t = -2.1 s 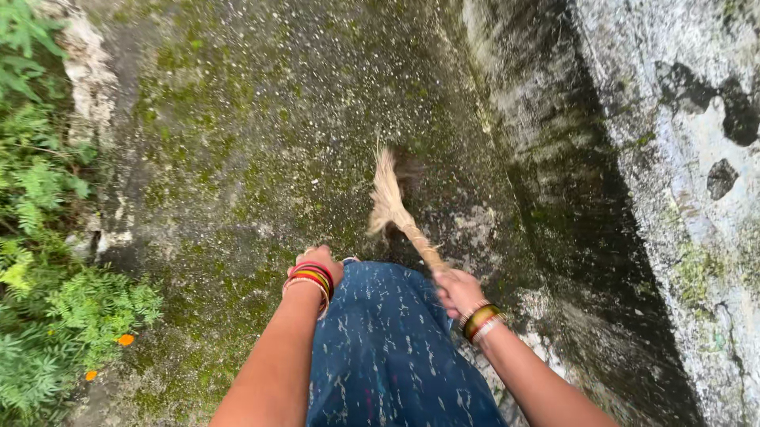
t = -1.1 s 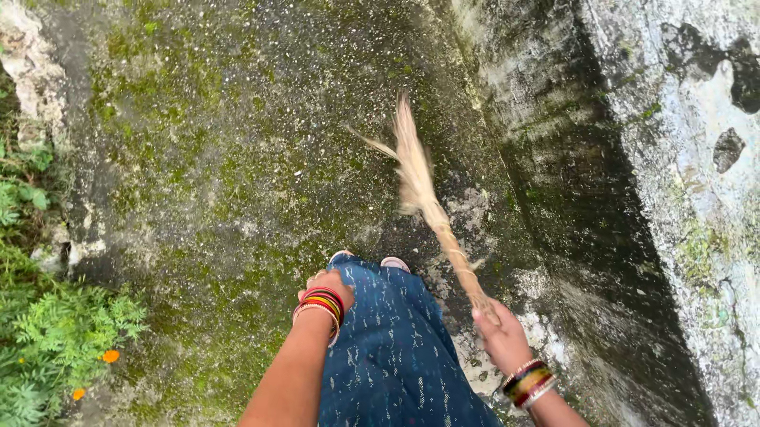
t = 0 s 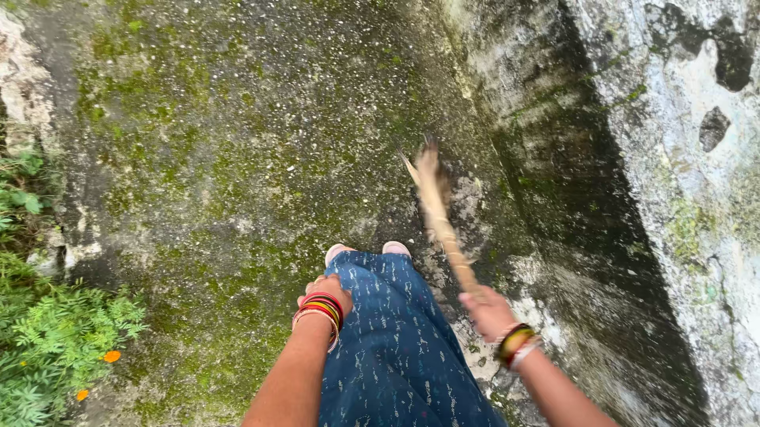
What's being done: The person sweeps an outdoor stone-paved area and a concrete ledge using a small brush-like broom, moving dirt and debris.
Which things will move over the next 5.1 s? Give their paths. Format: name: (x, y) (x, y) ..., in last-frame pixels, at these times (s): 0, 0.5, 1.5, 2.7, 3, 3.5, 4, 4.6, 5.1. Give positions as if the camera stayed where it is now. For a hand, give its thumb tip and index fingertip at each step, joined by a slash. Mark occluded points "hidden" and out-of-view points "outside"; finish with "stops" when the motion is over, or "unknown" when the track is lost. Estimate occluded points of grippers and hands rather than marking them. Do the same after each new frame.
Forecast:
straw hand broom: (441, 225) (424, 210) (473, 169) (340, 211) (406, 224) (484, 299) (448, 237) (469, 283) (394, 160)
left hand: (347, 293)/(334, 284) (364, 281)/(351, 270) (342, 252)/(331, 244) (339, 261)/(328, 255) (348, 260)/(339, 251) (403, 240)/(396, 228) (398, 253)/(386, 242) (385, 260)/(376, 252) (342, 271)/(334, 262)
right hand: (461, 294)/(463, 291) (475, 321)/(482, 299) (480, 267)/(490, 254) (396, 273)/(393, 272) (480, 351)/(483, 334) (453, 320)/(461, 329) (473, 365)/(482, 359) (433, 326)/(429, 322) (422, 258)/(430, 240)

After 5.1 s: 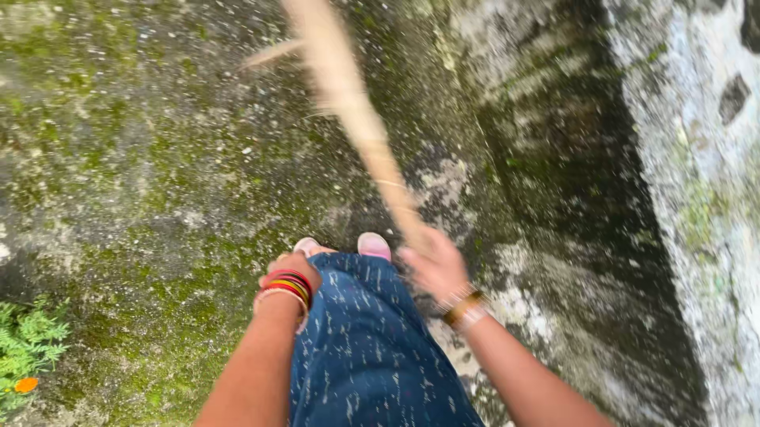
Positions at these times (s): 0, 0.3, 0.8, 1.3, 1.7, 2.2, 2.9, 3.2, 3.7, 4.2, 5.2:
straw hand broom: (368, 136) (425, 138) (301, 142) (319, 219) (210, 168) (343, 390) (219, 212) (206, 414) (204, 148) (159, 367) (254, 170)
left hand: (309, 270)/(300, 260) (309, 272)/(298, 263) (302, 268)/(297, 261) (281, 283)/(273, 275) (242, 260)/(227, 253) (232, 247)/(206, 241) (189, 251)/(173, 262) (181, 264)/(173, 276) (160, 285)/(154, 296) (155, 260)/(153, 273) (190, 194)/(182, 211)
right hand: (403, 253)/(412, 231) (418, 220)/(425, 222) (364, 239)/(367, 230) (315, 265)/(327, 269) (297, 263)/(300, 258) (375, 403)/(375, 390) (304, 314)/(289, 265) (314, 411)/(301, 390) (280, 225)/(271, 201) (277, 386)/(267, 363) (346, 237)/(345, 215)

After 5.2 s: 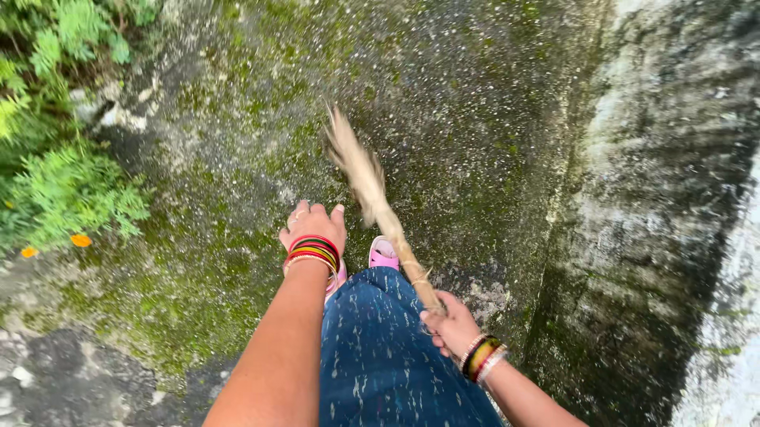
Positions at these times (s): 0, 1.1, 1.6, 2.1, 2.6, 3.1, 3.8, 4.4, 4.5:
straw hand broom: (385, 216) (448, 224) (515, 288) (546, 311) (577, 305) (706, 276) outside outside outside
left hand: (337, 208)/(317, 210) (345, 185)/(320, 173) (335, 195)/(314, 172) (385, 196)/(362, 171) (470, 187)/(443, 172) (698, 317)/(708, 256) outside outside outside
right hand: (420, 315)/(425, 293) (453, 322)/(453, 310) (499, 370)/(501, 371) (528, 383)/(531, 386) (569, 376)/(568, 380) (741, 269)/(674, 256) outside (697, 328)/(695, 300) (702, 336)/(706, 305)

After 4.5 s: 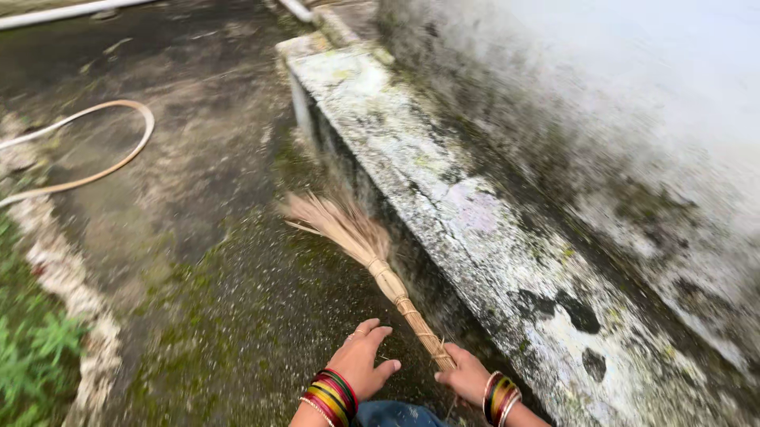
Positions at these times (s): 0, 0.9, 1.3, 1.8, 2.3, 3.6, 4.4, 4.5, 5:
straw hand broom: (387, 280) (622, 346) (573, 358) (578, 306) outside (469, 207) (458, 114) (463, 133) (300, 75)
left hand: (396, 364)/(387, 328) (420, 346)/(421, 315) (478, 327)/(473, 297) (517, 323)/(513, 295) (500, 297)/(501, 271) (309, 184)/(296, 181) (309, 152)/(299, 154) (310, 150)/(300, 151) (290, 139)/(284, 140)
right hand: (436, 375)/(434, 357) outside (552, 409)/(563, 404) (599, 411)/(597, 394) outside (447, 222)/(450, 232) (453, 150)/(462, 149) (453, 160)/(461, 166) (331, 98)/(331, 102)

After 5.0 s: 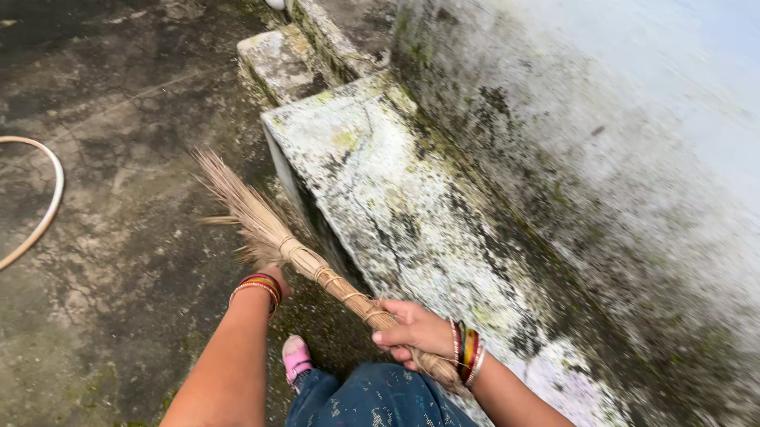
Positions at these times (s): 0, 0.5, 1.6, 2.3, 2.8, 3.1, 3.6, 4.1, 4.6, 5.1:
straw hand broom: (311, 266) (450, 229) (391, 120) (365, 62) (293, 50) (410, 161) (379, 124) (293, 28) (432, 221) (250, 15)
left hand: (287, 295)/(275, 287) (239, 244)/(230, 242) (253, 159)/(244, 157) (254, 121)/(247, 119) (264, 112)/(261, 110) (278, 119)/(279, 117) (282, 118)/(280, 114) (267, 128)/(263, 126) (270, 121)/(266, 120) (245, 109)/(247, 105)
right hand: (378, 339)/(369, 308) (430, 282)/(444, 274) (371, 152)/(386, 149) (350, 106)/(365, 93) (278, 97)/(301, 100) (348, 197)/(375, 209) (343, 127)/(347, 142) (292, 81)/(304, 85) (381, 232)/(407, 247) (234, 64)/(257, 59)

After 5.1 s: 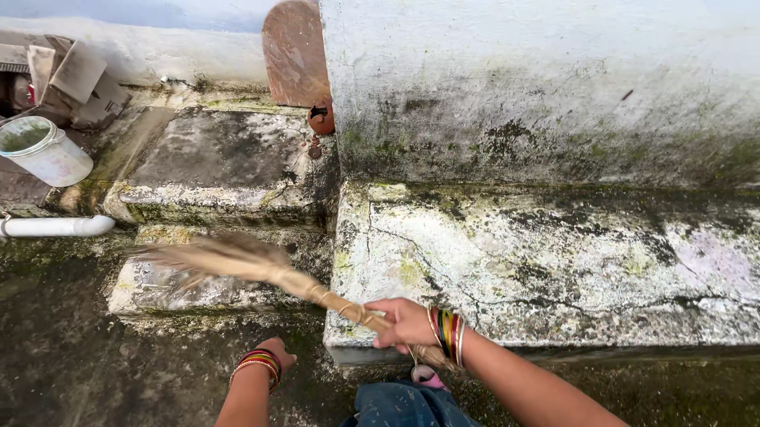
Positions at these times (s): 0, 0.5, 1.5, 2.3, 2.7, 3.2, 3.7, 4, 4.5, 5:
straw hand broom: (299, 285) (545, 276) (441, 253) (301, 377) (543, 310) (565, 391) outside (632, 323) (697, 266) (746, 237)
left hand: (294, 358)/(279, 351) (284, 359)/(272, 353) (285, 354)/(271, 352) (331, 230)/(319, 218) (353, 243)/(337, 233) (458, 243)/(438, 232) (460, 238)/(442, 225) (469, 206)/(454, 198) (478, 196)/(462, 187) (468, 235)/(448, 228)
right hand: (373, 347)/(353, 311) (543, 357)/(563, 328) (480, 346)/(480, 310) outside/(372, 411) (588, 426)/(591, 368) outside outside (679, 381)/(664, 371) outside (735, 273)/(740, 275)

